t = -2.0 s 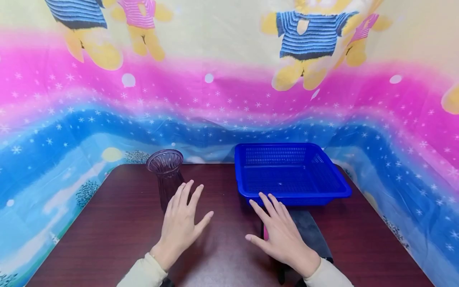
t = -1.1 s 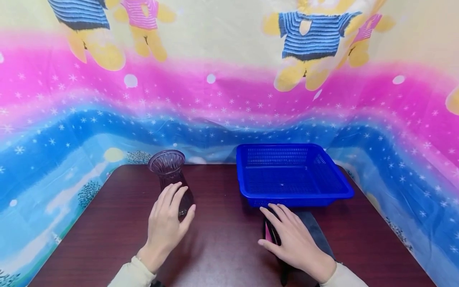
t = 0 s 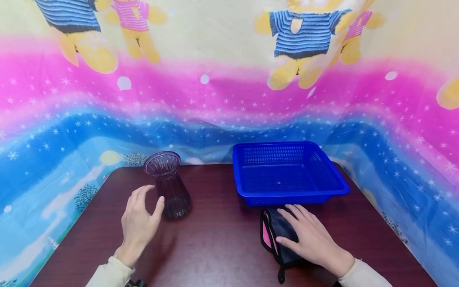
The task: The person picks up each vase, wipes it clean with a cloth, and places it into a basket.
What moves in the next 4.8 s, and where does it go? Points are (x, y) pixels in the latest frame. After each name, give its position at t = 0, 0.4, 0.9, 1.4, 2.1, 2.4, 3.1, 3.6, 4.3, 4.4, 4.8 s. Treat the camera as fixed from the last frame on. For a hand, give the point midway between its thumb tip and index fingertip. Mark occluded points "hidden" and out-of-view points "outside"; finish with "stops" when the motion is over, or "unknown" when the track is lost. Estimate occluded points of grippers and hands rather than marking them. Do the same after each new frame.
dark gray and pink cloth: (290, 238) (290, 238) (290, 238) (290, 238) (291, 235) (290, 236) (291, 233) (291, 232) (282, 234) (280, 236) (271, 235)
left hand: (159, 192) (157, 187) (160, 180) (165, 175) (168, 173) (168, 174) stops
right hand: (279, 225) (283, 224) (287, 228) (289, 232) (289, 234) (290, 238) (295, 231) (293, 230) (284, 234) (282, 234) (273, 234)

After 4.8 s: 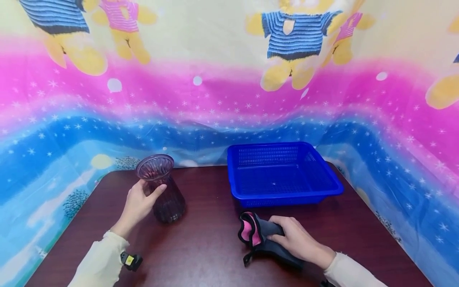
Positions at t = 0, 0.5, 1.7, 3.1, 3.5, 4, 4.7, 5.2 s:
dark gray and pink cloth: (266, 238) (250, 230) (209, 210) (183, 195) (181, 199) (184, 208) (185, 212) (180, 199)
right hand: (269, 236) (251, 228) (211, 206) (188, 192) (185, 195) (187, 204) (189, 208) (185, 194)

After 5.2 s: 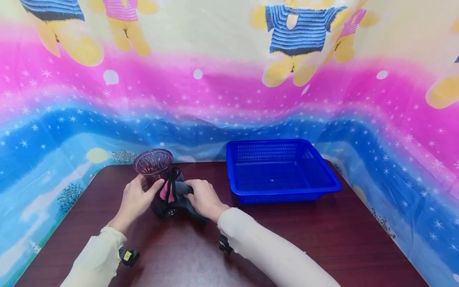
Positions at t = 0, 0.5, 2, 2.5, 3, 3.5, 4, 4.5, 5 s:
dark gray and pink cloth: (179, 195) (178, 198) (177, 197) (177, 195) (180, 204) (183, 213) (182, 209) (177, 197) (178, 201)
right hand: (184, 190) (182, 196) (182, 193) (182, 191) (187, 204) (191, 212) (189, 207) (183, 197) (184, 201)

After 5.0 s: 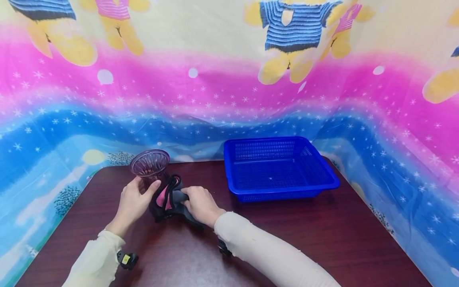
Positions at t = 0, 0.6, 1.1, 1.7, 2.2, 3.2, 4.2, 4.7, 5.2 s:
dark gray and pink cloth: (176, 202) (180, 212) (180, 215) (180, 215) (181, 214) (180, 208) (176, 192) (174, 193) (177, 205)
right hand: (182, 201) (188, 211) (189, 216) (189, 216) (189, 213) (186, 209) (180, 188) (179, 192) (185, 206)

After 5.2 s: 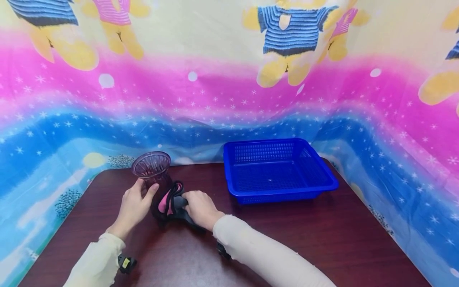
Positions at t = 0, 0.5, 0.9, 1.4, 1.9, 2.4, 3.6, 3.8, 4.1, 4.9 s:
dark gray and pink cloth: (177, 206) (181, 214) (179, 207) (176, 195) (175, 192) (178, 201) (181, 207) (179, 202) (176, 195) (177, 198)
right hand: (185, 207) (191, 215) (187, 206) (182, 193) (180, 189) (186, 202) (188, 205) (186, 201) (182, 193) (183, 198)

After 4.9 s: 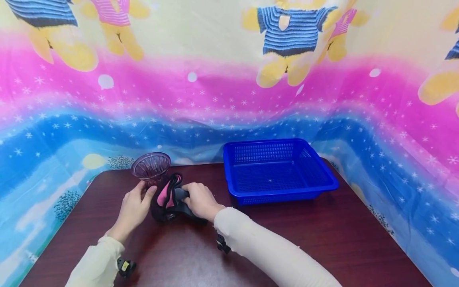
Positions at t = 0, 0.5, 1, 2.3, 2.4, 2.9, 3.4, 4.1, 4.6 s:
dark gray and pink cloth: (177, 199) (181, 210) (182, 211) (175, 190) (175, 191) (178, 201) (182, 212) (180, 208) (175, 197)
right hand: (183, 199) (190, 211) (190, 210) (180, 190) (180, 191) (184, 201) (191, 212) (189, 209) (181, 196)

